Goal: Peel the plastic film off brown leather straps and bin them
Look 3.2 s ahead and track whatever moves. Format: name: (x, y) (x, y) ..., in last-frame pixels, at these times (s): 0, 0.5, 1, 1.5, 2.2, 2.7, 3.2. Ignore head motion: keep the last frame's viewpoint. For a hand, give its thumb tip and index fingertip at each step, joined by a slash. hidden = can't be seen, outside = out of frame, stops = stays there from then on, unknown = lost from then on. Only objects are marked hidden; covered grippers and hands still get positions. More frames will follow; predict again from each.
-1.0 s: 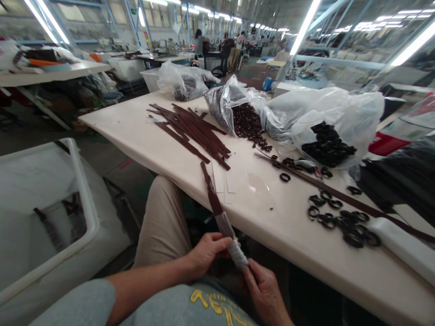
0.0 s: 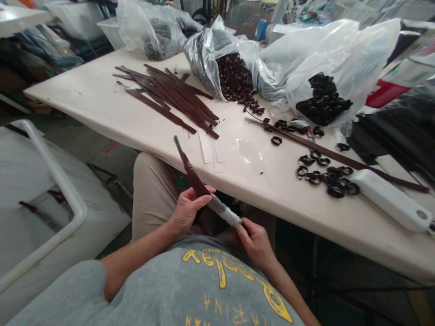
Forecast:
brown leather strap: (207, 197) (209, 184) (212, 194) (212, 190) (158, 189) hidden hidden
translucent plastic sleeve: (224, 212) (215, 193) (208, 187) (213, 193) (115, 140) hidden hidden
left hand: (210, 195)/(210, 190) (226, 212)/(220, 186) (213, 194)/(203, 175) (217, 198)/(211, 184) (120, 152)/(125, 142) unknown
right hand: (235, 225)/(235, 236) (226, 214)/(225, 225) (231, 226)/(230, 238) (225, 218)/(223, 230) unknown

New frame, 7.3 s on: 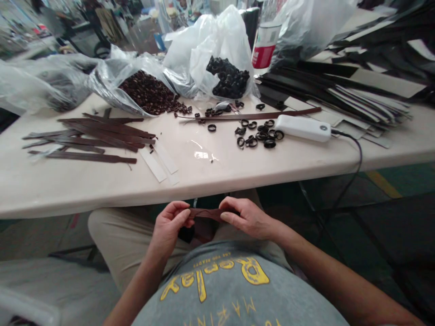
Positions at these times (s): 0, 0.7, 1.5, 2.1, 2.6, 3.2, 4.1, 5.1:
brown leather strap: (205, 215) (209, 223) hidden hidden hidden (217, 183) (216, 198) (214, 199)
left hand: (191, 212)/(188, 209) (209, 224)/(208, 221) (209, 189)/(212, 187) (204, 125)/(206, 121) (196, 116)/(198, 119) (209, 176)/(211, 182) (215, 197)/(217, 194) (207, 190)/(209, 190)
right hand: (220, 217)/(220, 217) (211, 229)/(215, 233) (230, 211)/(229, 219) (231, 208)/(226, 207) (234, 207)/(230, 214) (221, 185)/(225, 192) (214, 200)/(208, 206) (213, 206)/(215, 215)

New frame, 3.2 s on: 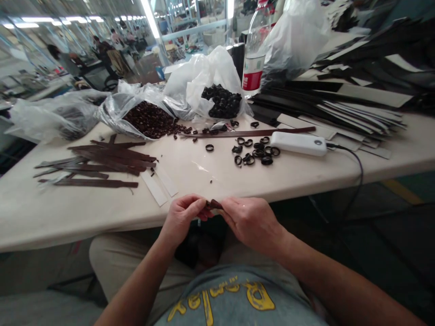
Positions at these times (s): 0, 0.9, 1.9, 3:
brown leather strap: (215, 206) (216, 222) (214, 223) (211, 224)
left hand: (207, 200)/(209, 206) (214, 222)/(216, 218) (206, 214)/(208, 213) (197, 214)/(200, 213)
right hand: (219, 209)/(224, 215) (213, 224)/(208, 231) (213, 230)/(216, 240) (214, 233)/(218, 238)

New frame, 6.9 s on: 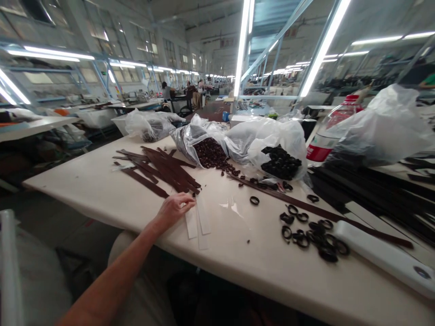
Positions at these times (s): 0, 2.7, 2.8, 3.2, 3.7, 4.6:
brown leather strap: hidden hidden hidden hidden (253, 324) (232, 281)
translucent plastic sleeve: hidden hidden hidden (227, 163) (198, 215) outside
left hand: (193, 201)/(194, 203) (242, 171)/(249, 166) (247, 172)/(251, 168) (218, 164)/(217, 166) (201, 213)/(203, 209) (213, 218)/(214, 215)

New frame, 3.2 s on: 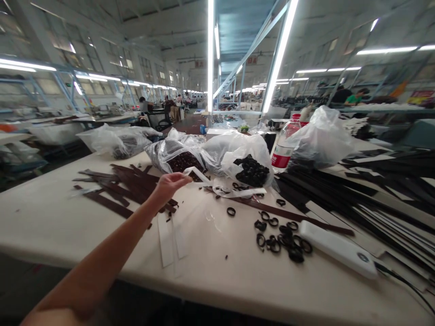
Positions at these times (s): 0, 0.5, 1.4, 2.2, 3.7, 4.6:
brown leather strap: hidden outside (205, 310) (240, 310) (230, 304) outside
translucent plastic sleeve: (200, 177) (168, 239) outside outside (205, 319) outside
left hand: (191, 179)/(191, 182) (171, 237)/(174, 231) (181, 242)/(184, 237) (165, 290)/(164, 292) outside outside

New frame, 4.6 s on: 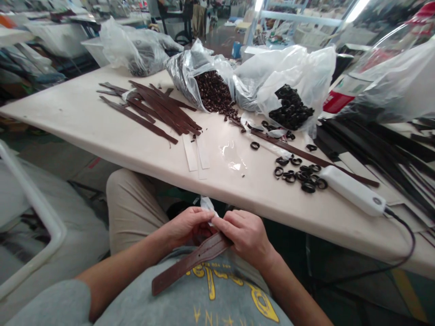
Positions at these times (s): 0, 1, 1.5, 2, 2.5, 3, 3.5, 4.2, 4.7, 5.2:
brown leather strap: (204, 254) (218, 222) (216, 223) (213, 219) (208, 201) (207, 191) (207, 185) (204, 183) (200, 187) (201, 181)
translucent plastic sleeve: (208, 209) (188, 182) (192, 183) (195, 186) (181, 176) (197, 171) (201, 175) (200, 173) (193, 167) (196, 169)
left hand: (215, 213)/(214, 223) (191, 177)/(194, 184) (196, 182)/(200, 187) (212, 202)/(215, 203) (209, 201)/(212, 201) (213, 201)/(218, 202) (209, 189)/(214, 189) (211, 192)/(216, 192) (199, 180)/(204, 182) (199, 175)/(205, 177)
right hand: (219, 224)/(212, 222) (214, 233)/(218, 254) (213, 235)/(218, 255) (208, 228)/(213, 254) (224, 226)/(224, 241) (216, 215)/(214, 227) (217, 214)/(216, 226) (218, 215)/(212, 217) (210, 217)/(208, 226) (213, 209)/(210, 219)

